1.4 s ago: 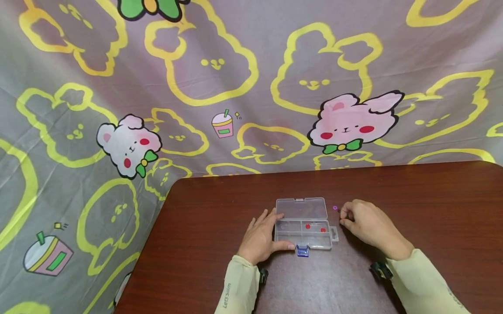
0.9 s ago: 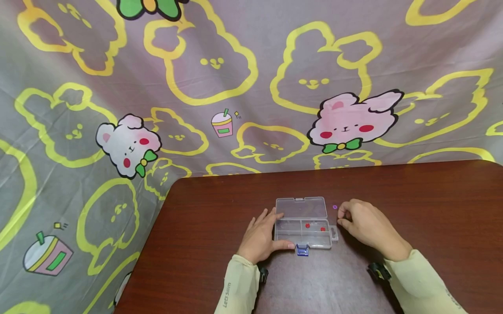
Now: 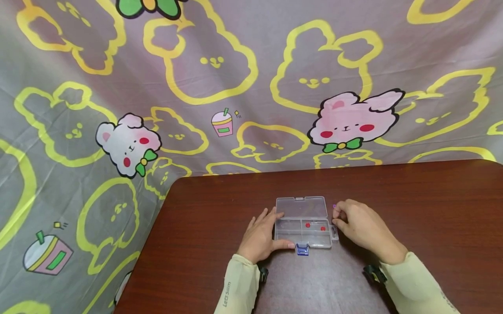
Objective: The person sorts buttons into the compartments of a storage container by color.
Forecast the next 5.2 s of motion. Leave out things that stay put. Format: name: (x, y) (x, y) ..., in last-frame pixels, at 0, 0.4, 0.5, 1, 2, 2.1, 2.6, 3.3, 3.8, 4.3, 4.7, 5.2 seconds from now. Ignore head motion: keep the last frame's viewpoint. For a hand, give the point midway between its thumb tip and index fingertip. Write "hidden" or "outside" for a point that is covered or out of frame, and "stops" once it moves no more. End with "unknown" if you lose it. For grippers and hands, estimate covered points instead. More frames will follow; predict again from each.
right hand: (336, 221) (330, 223) (330, 223) (325, 224) (318, 227) (318, 227) (316, 227) (316, 226) (320, 225) (327, 223) (332, 222) (342, 221)

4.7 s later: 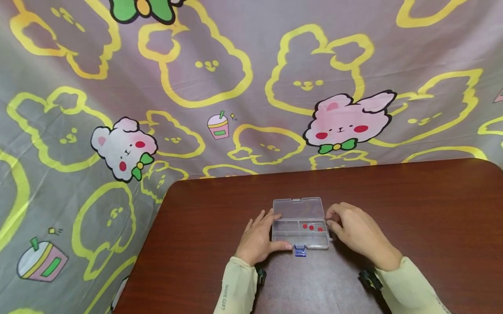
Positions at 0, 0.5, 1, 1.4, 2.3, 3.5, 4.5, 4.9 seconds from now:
right hand: (329, 222) (338, 222) (350, 218) (354, 219) (359, 220) stops

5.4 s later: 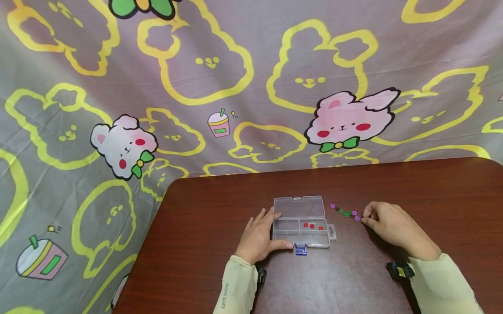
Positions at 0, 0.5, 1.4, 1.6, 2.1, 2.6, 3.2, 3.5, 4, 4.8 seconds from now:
right hand: (365, 220) (364, 218) (362, 218) (360, 219) (357, 220) (351, 222) (344, 226) (341, 227) (336, 231) (329, 236)

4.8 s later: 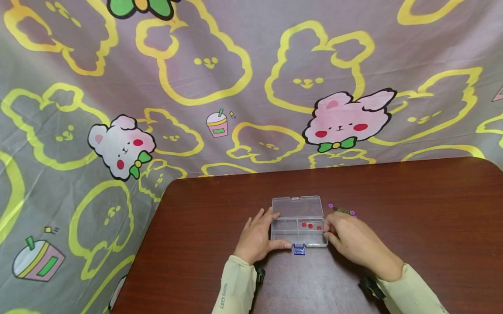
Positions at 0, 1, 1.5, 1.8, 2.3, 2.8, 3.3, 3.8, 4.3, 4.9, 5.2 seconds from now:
right hand: (327, 235) (323, 239) (323, 239) (322, 238) (321, 235) (326, 232) (334, 226) (340, 223) (340, 217) (336, 213) (335, 211)

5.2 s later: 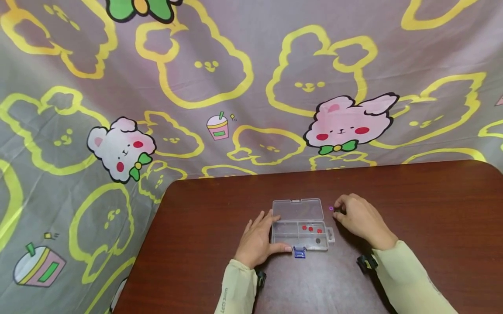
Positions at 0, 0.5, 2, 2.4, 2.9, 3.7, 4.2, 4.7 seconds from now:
dark brown button: (336, 210) (335, 210) (336, 211) (336, 211) (336, 213) (334, 217) (329, 221) hidden
right hand: (335, 214) (336, 213) (337, 217) (337, 217) (338, 218) (335, 221) (331, 224) (326, 231)

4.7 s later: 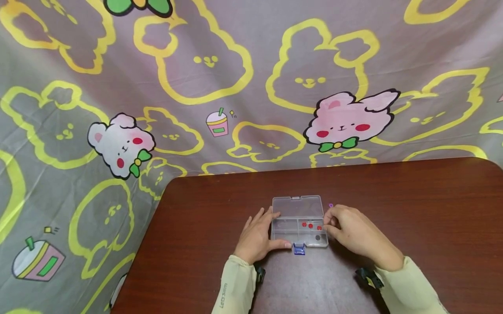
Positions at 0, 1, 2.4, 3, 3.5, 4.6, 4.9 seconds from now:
right hand: (325, 228) (322, 237) (324, 232) (334, 222) (347, 215) (351, 218) (351, 218)

